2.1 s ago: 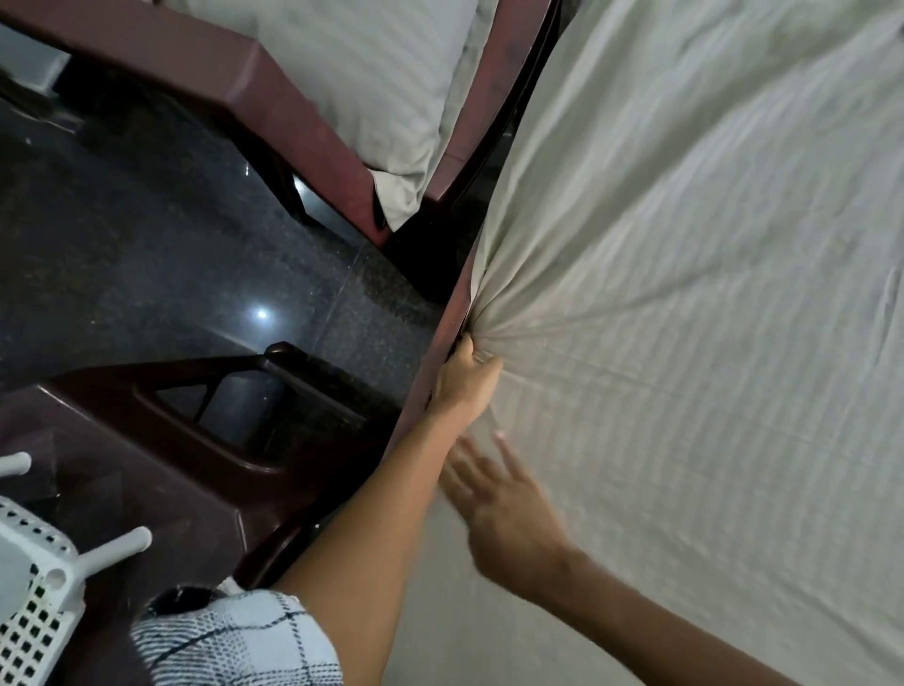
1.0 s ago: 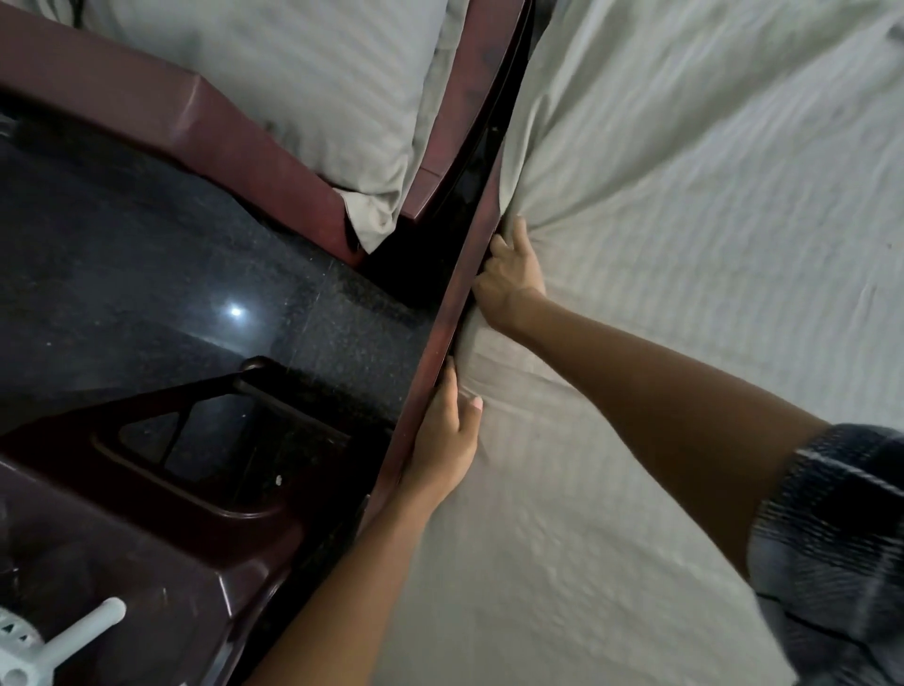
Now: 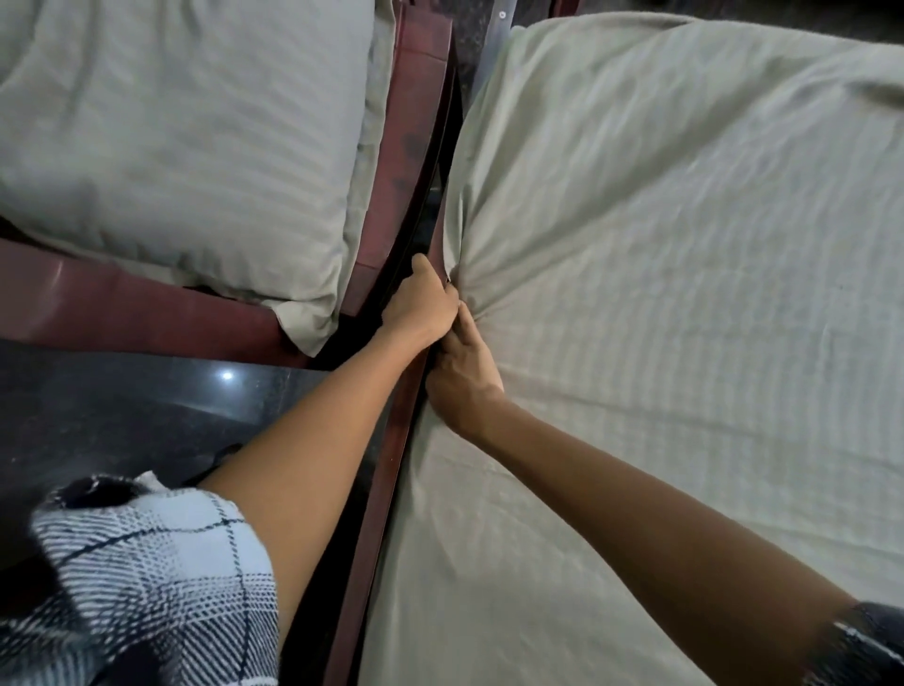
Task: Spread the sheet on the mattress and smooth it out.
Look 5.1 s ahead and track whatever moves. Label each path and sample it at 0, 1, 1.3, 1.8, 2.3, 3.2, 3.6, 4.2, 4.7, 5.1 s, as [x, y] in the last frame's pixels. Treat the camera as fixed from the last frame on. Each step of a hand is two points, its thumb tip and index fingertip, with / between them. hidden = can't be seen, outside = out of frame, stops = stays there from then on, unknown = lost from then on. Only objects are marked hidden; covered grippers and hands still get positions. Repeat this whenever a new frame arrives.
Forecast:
pale grey-green striped bed sheet: [671, 354] [679, 264] [686, 266] [635, 325] [628, 313] [626, 297] [613, 304] [617, 283] [605, 286] [565, 283]
left hand: [445, 283]/[426, 273] [451, 245]/[427, 200] [455, 242]/[440, 210] [461, 244]/[437, 219] [456, 241]/[429, 222] [469, 228]/[448, 181] [472, 231]/[452, 183] [470, 226]/[455, 188] [467, 230]/[453, 188] [467, 233]/[455, 192]
right hand: [428, 385]/[420, 349] [483, 221]/[467, 200] [511, 236]/[477, 203] [495, 201]/[472, 192] [500, 154]/[492, 161] [516, 72]/[491, 74] [512, 105]/[505, 69] [513, 42]/[517, 48] [526, 13]/outside [541, 13]/[531, 1]

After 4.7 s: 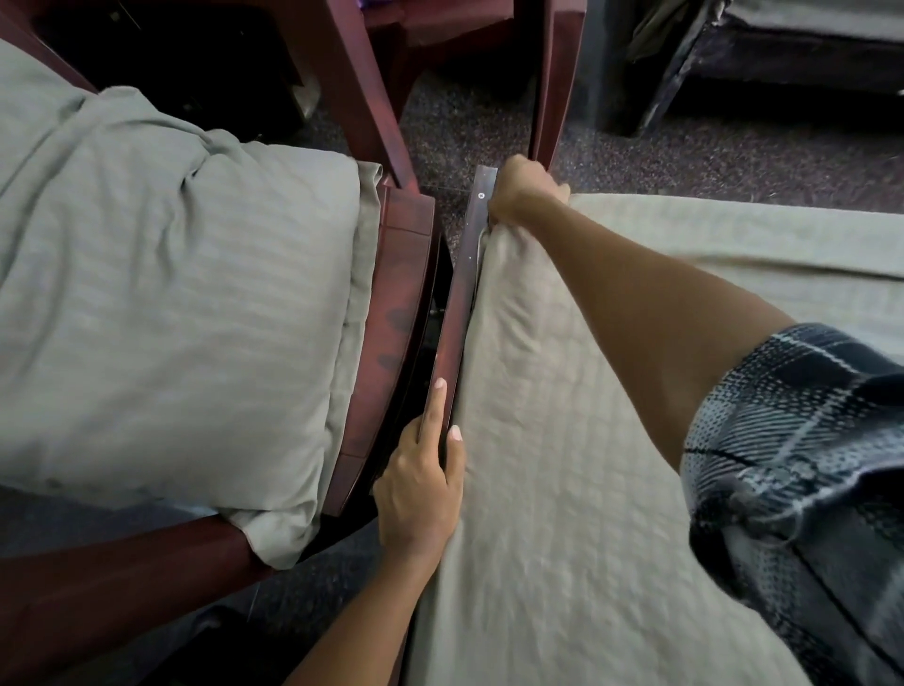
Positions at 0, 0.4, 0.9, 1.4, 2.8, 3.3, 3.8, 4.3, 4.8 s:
pale grey-green striped bed sheet: [614, 460] [569, 450] [668, 462] [826, 618] outside outside outside outside outside
left hand: [457, 427]/[441, 376] [457, 425]/[444, 377] [448, 422]/[435, 367] [530, 655]/[532, 577] outside outside outside outside outside
right hand: [504, 198]/[505, 180] [520, 194]/[509, 180] [524, 433]/[517, 399] [617, 468]/[630, 409] outside outside outside outside outside

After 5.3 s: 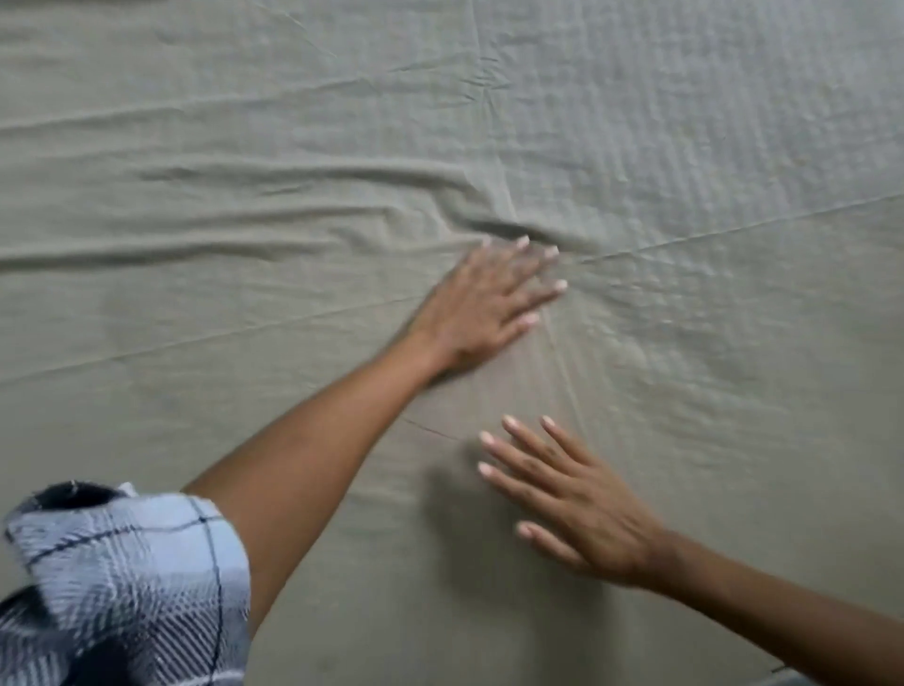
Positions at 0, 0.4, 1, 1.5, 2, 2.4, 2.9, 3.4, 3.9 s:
pale grey-green striped bed sheet: [544, 339] [629, 333] [689, 315] [746, 263] [849, 234] [835, 210] outside [876, 149] outside
right hand: [508, 512]/[477, 456] [575, 287]/[550, 253] [733, 465]/[682, 421] [744, 178]/[698, 130] outside/[879, 418] [876, 138]/[831, 95] outside outside outside

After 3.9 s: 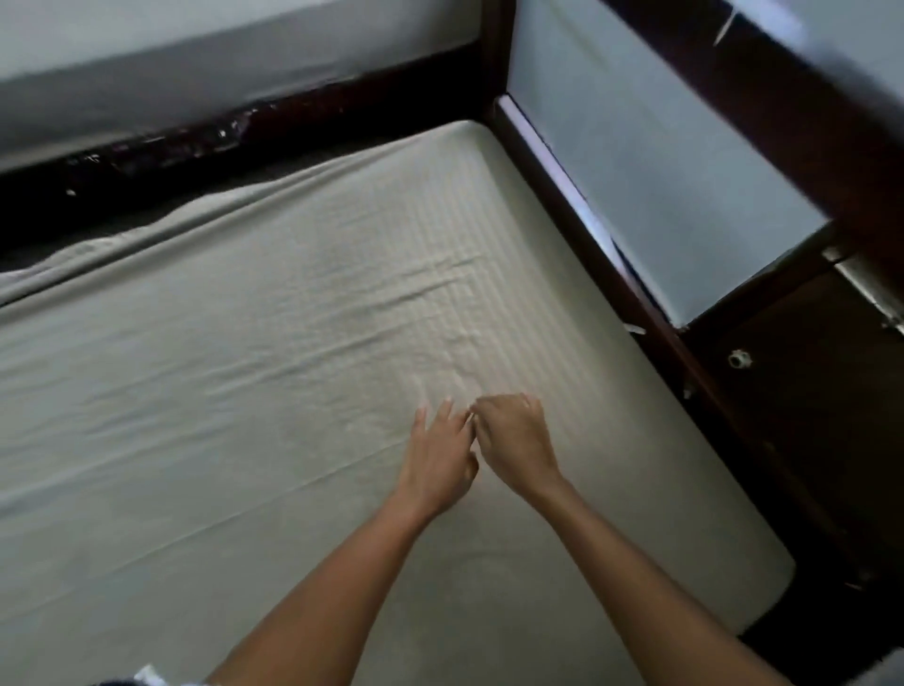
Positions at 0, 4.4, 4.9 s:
pale grey-green striped bed sheet: [339, 424] [641, 418] [575, 401]
left hand: [471, 447]/[479, 403] [718, 466]/[714, 445] [743, 496]/[736, 474]

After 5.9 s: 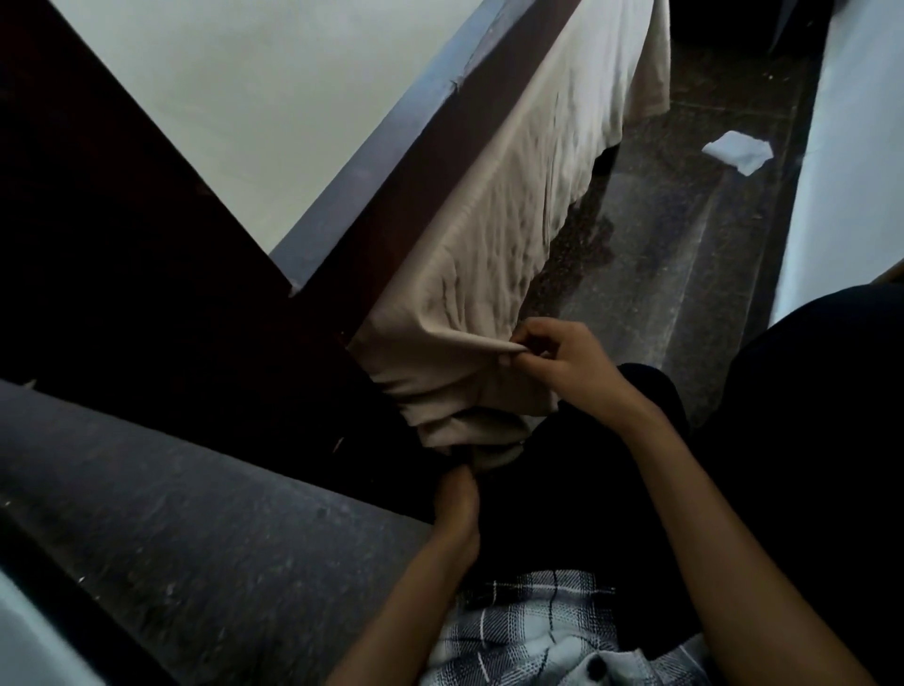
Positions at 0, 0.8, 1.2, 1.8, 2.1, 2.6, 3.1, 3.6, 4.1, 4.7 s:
left hand: [469, 454]/[492, 452] [472, 445]/[453, 410] [464, 423]/[497, 416] [456, 468]/[475, 453] [458, 409]/[478, 413] [455, 449]/[474, 475] [460, 497]/[473, 482] [466, 494]/[448, 441] [473, 494]/[460, 440] [506, 473]/[449, 414]
right hand: [506, 361]/[503, 359] [548, 418]/[524, 390] [459, 414]/[462, 430] [449, 445]/[463, 407] [502, 382]/[512, 374] [516, 381]/[496, 381] [460, 426]/[455, 436] [468, 405]/[457, 411] [451, 393]/[475, 405] [495, 370]/[478, 387]

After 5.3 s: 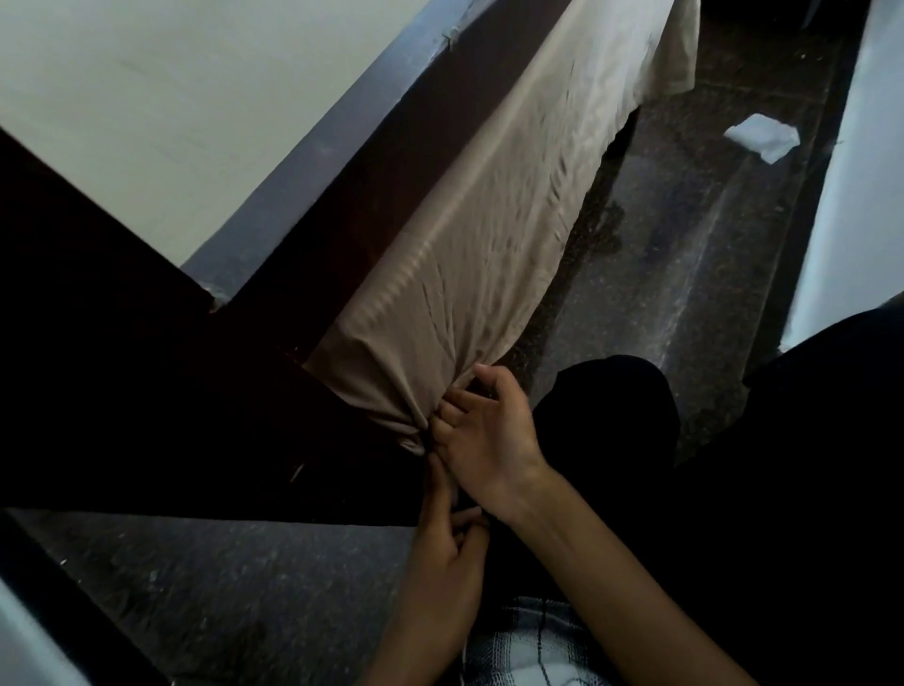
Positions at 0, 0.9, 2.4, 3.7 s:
left hand: [476, 510]/[435, 438] [475, 511]/[468, 464] [490, 524]/[504, 504] [488, 520]/[486, 476]
right hand: [460, 369]/[419, 376] [483, 392]/[455, 398] [443, 373]/[440, 420] [431, 485]/[383, 431]

